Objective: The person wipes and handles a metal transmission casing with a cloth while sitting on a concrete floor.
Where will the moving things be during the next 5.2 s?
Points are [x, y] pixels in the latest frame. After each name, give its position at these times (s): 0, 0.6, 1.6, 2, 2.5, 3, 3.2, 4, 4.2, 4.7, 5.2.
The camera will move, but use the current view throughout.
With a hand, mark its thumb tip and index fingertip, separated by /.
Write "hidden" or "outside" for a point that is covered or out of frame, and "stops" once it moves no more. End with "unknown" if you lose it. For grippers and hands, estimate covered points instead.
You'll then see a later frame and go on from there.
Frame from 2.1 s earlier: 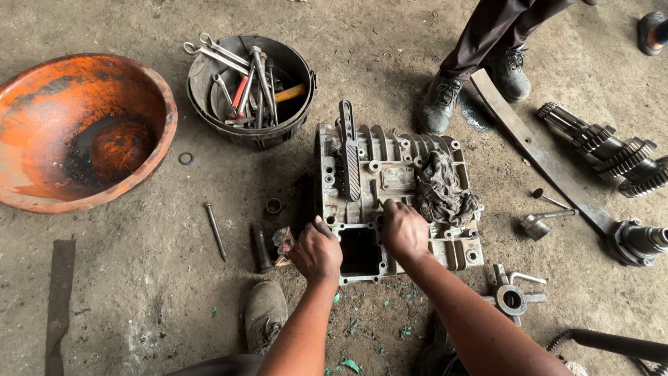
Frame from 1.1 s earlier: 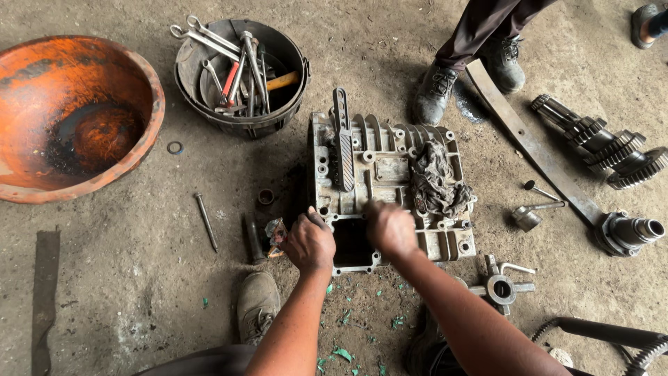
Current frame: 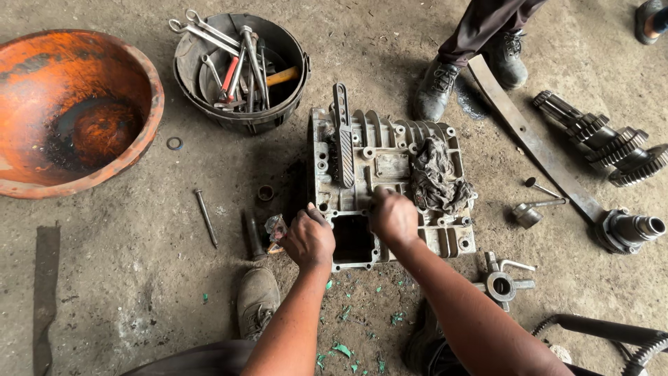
right hand: [385, 199]/[378, 199] [394, 204]/[389, 207] [393, 214]/[386, 218] [389, 203]/[382, 205] [380, 208]/[368, 208] [386, 201]/[381, 208] [396, 208]/[387, 206] [390, 200]/[388, 207] [383, 199]/[375, 197] [387, 205]/[384, 209] [381, 216]/[372, 213]

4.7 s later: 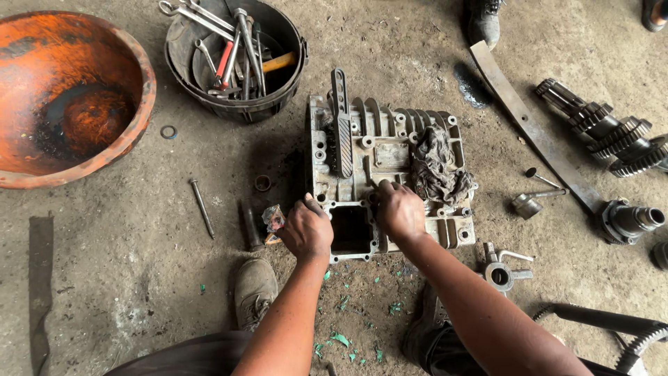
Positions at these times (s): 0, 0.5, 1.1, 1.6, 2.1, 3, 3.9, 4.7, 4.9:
dirty gray cloth rag: [439, 168] [439, 168] [439, 168] [430, 161] [409, 155] stops
left hand: [308, 196]/[310, 211] [308, 194]/[309, 210] [308, 195]/[308, 211] [305, 193]/[307, 209] [303, 197]/[305, 212] [304, 193]/[306, 209] [328, 201]/[301, 181] [354, 240]/[343, 186] [349, 234]/[339, 182]
right hand: [387, 196]/[384, 199] [381, 207]/[372, 203] [393, 198]/[389, 205] [440, 180]/[438, 186] [448, 157]/[443, 162] [411, 208]/[422, 207] [421, 231]/[413, 235] [412, 235]/[396, 217] [400, 242]/[392, 223]

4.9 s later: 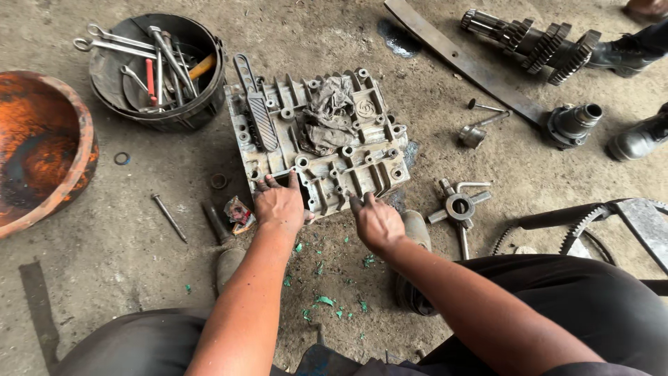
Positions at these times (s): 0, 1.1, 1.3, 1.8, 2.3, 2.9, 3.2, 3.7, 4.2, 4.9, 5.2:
small thin metal scraper: hidden hidden hidden hidden hidden hidden hidden [358, 204] [348, 187] [353, 189] [356, 191]
left hand: [309, 208]/[288, 163] [294, 195]/[295, 165] [307, 202]/[289, 167] [305, 207]/[293, 167] [312, 209]/[293, 169] [314, 207]/[291, 168] [311, 208]/[293, 168] [317, 212]/[293, 168] [299, 198]/[291, 164] [297, 197]/[293, 166] [310, 208]/[294, 168]
right hand: [361, 204]/[352, 189] [365, 202]/[364, 213] [361, 194]/[359, 207] [368, 201]/[364, 209] [364, 191]/[362, 192] [366, 203]/[354, 194] [363, 200]/[358, 188] [365, 213]/[351, 196] [357, 187]/[347, 183] [357, 186]/[352, 195] [357, 189]/[351, 188]

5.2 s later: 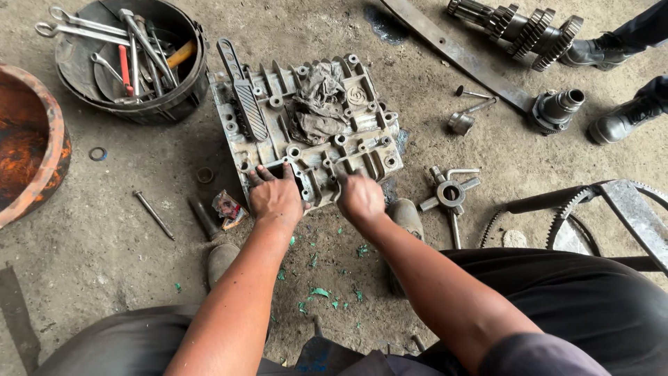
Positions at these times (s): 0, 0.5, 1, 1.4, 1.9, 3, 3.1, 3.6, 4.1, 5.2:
small thin metal scraper: [347, 181] [351, 183] [348, 172] [345, 171] hidden hidden hidden hidden [360, 175] [366, 193]
left hand: [300, 199]/[283, 158] [292, 191]/[282, 153] [288, 191]/[289, 152] [310, 216]/[283, 162] [293, 203]/[284, 162] [297, 193]/[291, 158] [310, 212]/[289, 159] [310, 211]/[293, 159] [319, 216]/[293, 159] [315, 215]/[294, 160]
right hand: [348, 179]/[341, 179] [355, 183]/[348, 183] [360, 186]/[350, 174] [358, 181]/[344, 176] [363, 176]/[363, 189] [356, 181]/[368, 187] [354, 171]/[364, 186] [360, 175]/[371, 187] [364, 174]/[360, 173] [365, 196]/[362, 203]

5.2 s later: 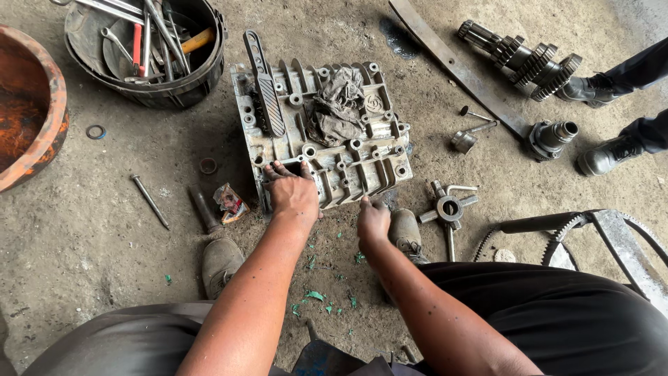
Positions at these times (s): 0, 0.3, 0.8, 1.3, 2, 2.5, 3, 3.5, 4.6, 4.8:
small thin metal scraper: [365, 197] [363, 182] [361, 201] [374, 181] hidden hidden hidden hidden [361, 181] [362, 182]
left hand: [317, 214]/[300, 158] [298, 198]/[297, 158] [315, 213]/[299, 161] [315, 213]/[299, 157] [295, 188]/[300, 154] [303, 183]/[300, 155] [305, 184]/[306, 152] [304, 187]/[306, 147] [325, 210]/[303, 156] [325, 212]/[303, 158]
right hand: [365, 200]/[360, 207] [363, 184]/[359, 194] [360, 204]/[361, 215] [374, 183]/[377, 189] [377, 167]/[383, 187] [357, 180]/[363, 177] [367, 186]/[373, 195] [372, 187]/[370, 192] [362, 182]/[355, 193] [362, 182]/[356, 192]

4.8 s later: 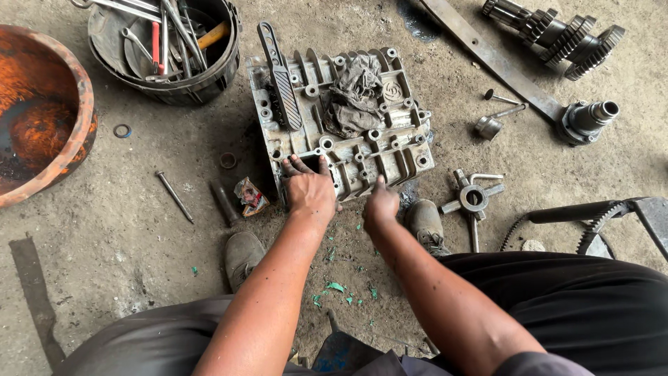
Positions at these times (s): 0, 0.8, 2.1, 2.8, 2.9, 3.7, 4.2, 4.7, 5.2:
small thin metal scraper: [380, 176] [377, 164] [381, 188] [379, 185] [380, 184] [388, 173] [380, 174] [379, 159] [387, 176]
left hand: [342, 209]/[318, 154] [317, 190]/[319, 154] [308, 186]/[317, 151] [310, 185]/[315, 149] [310, 185]/[316, 153] [322, 189]/[316, 148] [328, 202]/[315, 153] stops
right hand: [380, 176]/[374, 187] [379, 167]/[375, 181] [389, 217]/[381, 195] [383, 183]/[371, 198] [380, 176]/[363, 189] [400, 185]/[388, 168] [390, 183]/[381, 174] [376, 168]/[381, 168] [390, 186]/[390, 171]

